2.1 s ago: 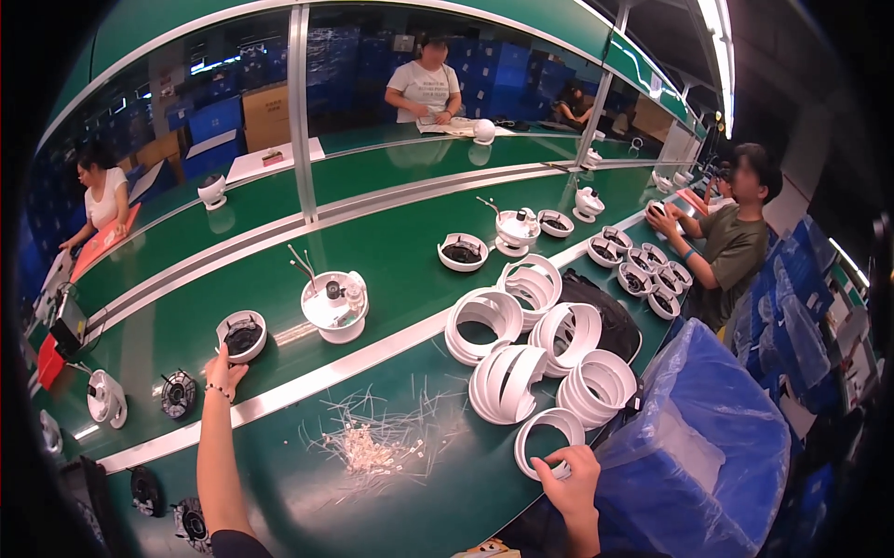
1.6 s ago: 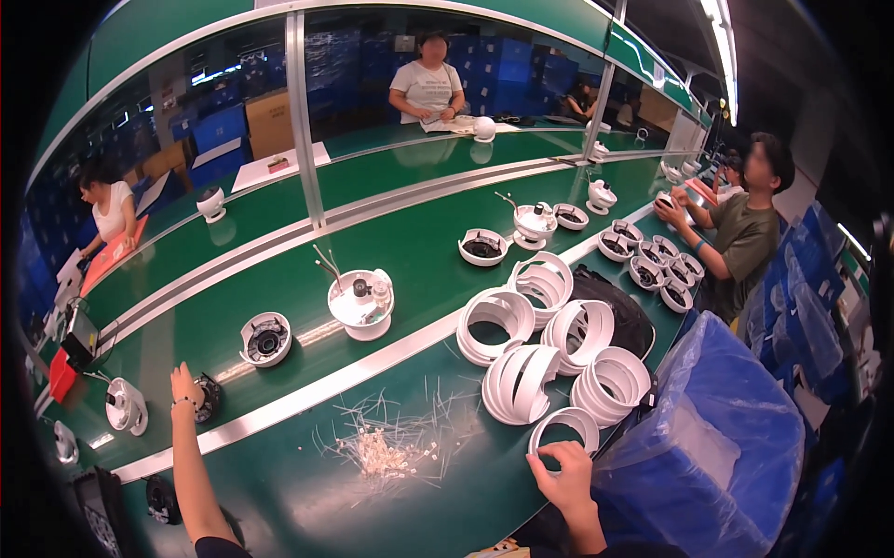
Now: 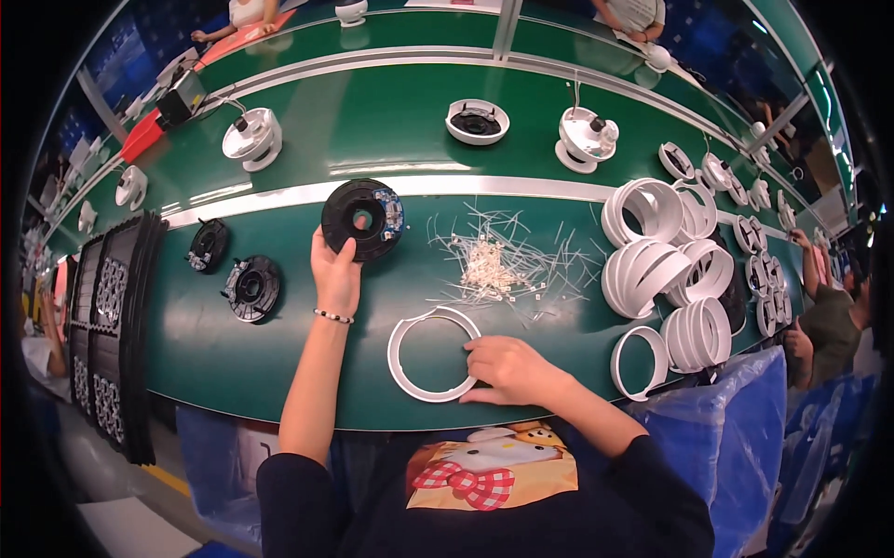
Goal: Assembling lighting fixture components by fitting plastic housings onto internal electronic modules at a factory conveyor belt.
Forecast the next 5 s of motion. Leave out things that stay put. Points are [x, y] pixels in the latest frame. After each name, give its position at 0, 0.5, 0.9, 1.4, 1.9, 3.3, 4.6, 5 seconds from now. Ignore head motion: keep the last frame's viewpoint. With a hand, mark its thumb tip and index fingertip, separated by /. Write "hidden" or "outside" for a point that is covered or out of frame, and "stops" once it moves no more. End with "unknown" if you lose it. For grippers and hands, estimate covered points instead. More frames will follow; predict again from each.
white plastic ring housing: [434, 354] [446, 354] [495, 250] [449, 275] [417, 293] [468, 124] [499, 129] [499, 129]
black round electronic module: [362, 219] [364, 230] [392, 235] [440, 288] [419, 296] [466, 127] [498, 129] [498, 129]
white plastic ring housing: [640, 363] [640, 363] [640, 363] [640, 363] [640, 363] [640, 363] [447, 375] [441, 372]
black round electronic module: [253, 289] [253, 289] [253, 289] [253, 289] [253, 289] [253, 289] [329, 279] [332, 211]
left hand: [355, 235]/[339, 212] [353, 255]/[331, 233] [388, 268]/[360, 236] [385, 263]/[442, 260] [386, 265]/[437, 261] [426, 134]/[405, 120] [307, 258]/[304, 266] [321, 236]/[306, 209]
right hand: [470, 396]/[479, 372] [437, 407]/[407, 317] [438, 321]/[513, 231] [420, 353]/[467, 243] [423, 351]/[443, 247] [612, 375]/[619, 376] [454, 431]/[455, 344] [466, 412]/[422, 364]

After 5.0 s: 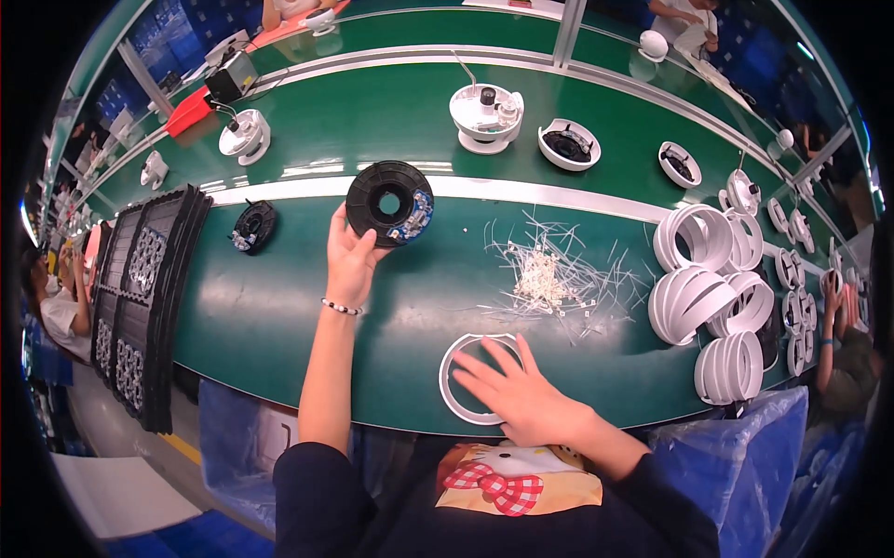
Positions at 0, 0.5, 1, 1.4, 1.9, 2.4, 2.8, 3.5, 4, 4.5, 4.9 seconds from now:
white plastic ring housing: [482, 378] [493, 382] [503, 380] [589, 290] [560, 297] [561, 302] [586, 255] [491, 133] stops
black round electronic module: [390, 204] [416, 212] [484, 228] [569, 290] [576, 297] [580, 300] [602, 261] [489, 135] stops
black round electronic module: [253, 226] [253, 226] [253, 226] [253, 226] [253, 226] [253, 226] [253, 226] [253, 226] [263, 220] [305, 221] [370, 196]
white plastic ring housing: [701, 307] [701, 307] [701, 307] [701, 307] [701, 307] [701, 307] [701, 307] [702, 303] [695, 323] [478, 384] [459, 369]
left hand: [374, 228]/[359, 197] [404, 246]/[388, 207] [449, 266]/[433, 219] [512, 347]/[520, 278] [470, 259]/[511, 259] [420, 264]/[503, 265] [494, 221]/[521, 221] [412, 150]/[392, 134] [249, 216]/[226, 215] [285, 228]/[279, 216] [356, 229]/[335, 191]
right hand: [501, 420]/[465, 368] [513, 435]/[503, 366] [495, 423]/[476, 343] [519, 330]/[582, 252] [491, 356]/[553, 249] [493, 368]/[527, 248] [523, 327]/[595, 260] [695, 303]/[696, 315] [708, 334]/[716, 327] [504, 432]/[490, 413] [473, 414]/[456, 332]

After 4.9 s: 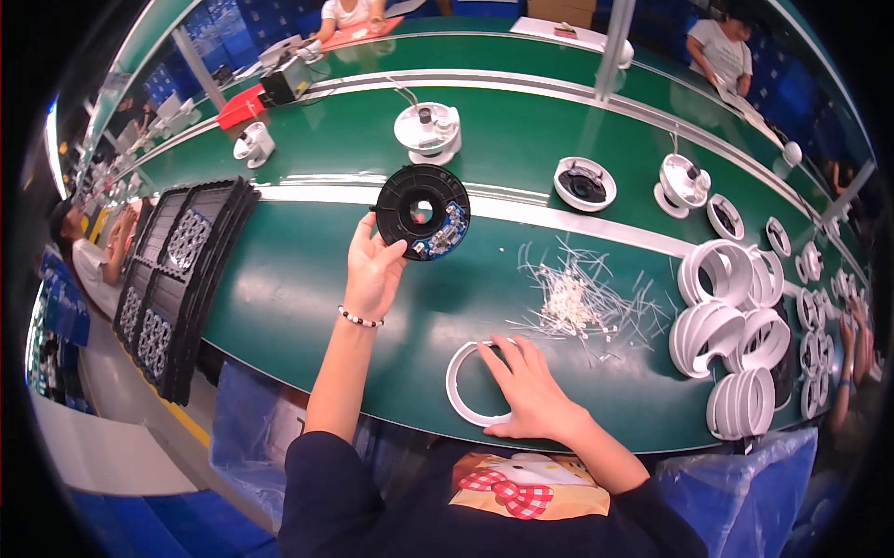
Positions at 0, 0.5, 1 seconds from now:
black round electronic module: [422, 212] [543, 314] [538, 335]
white plastic ring housing: [485, 382] [553, 316] [542, 335]
left hand: [404, 241]/[387, 205] [534, 362]/[514, 291] [497, 288]/[543, 284]
right hand: [492, 427]/[486, 347] [521, 373]/[615, 280] [530, 400]/[595, 284]

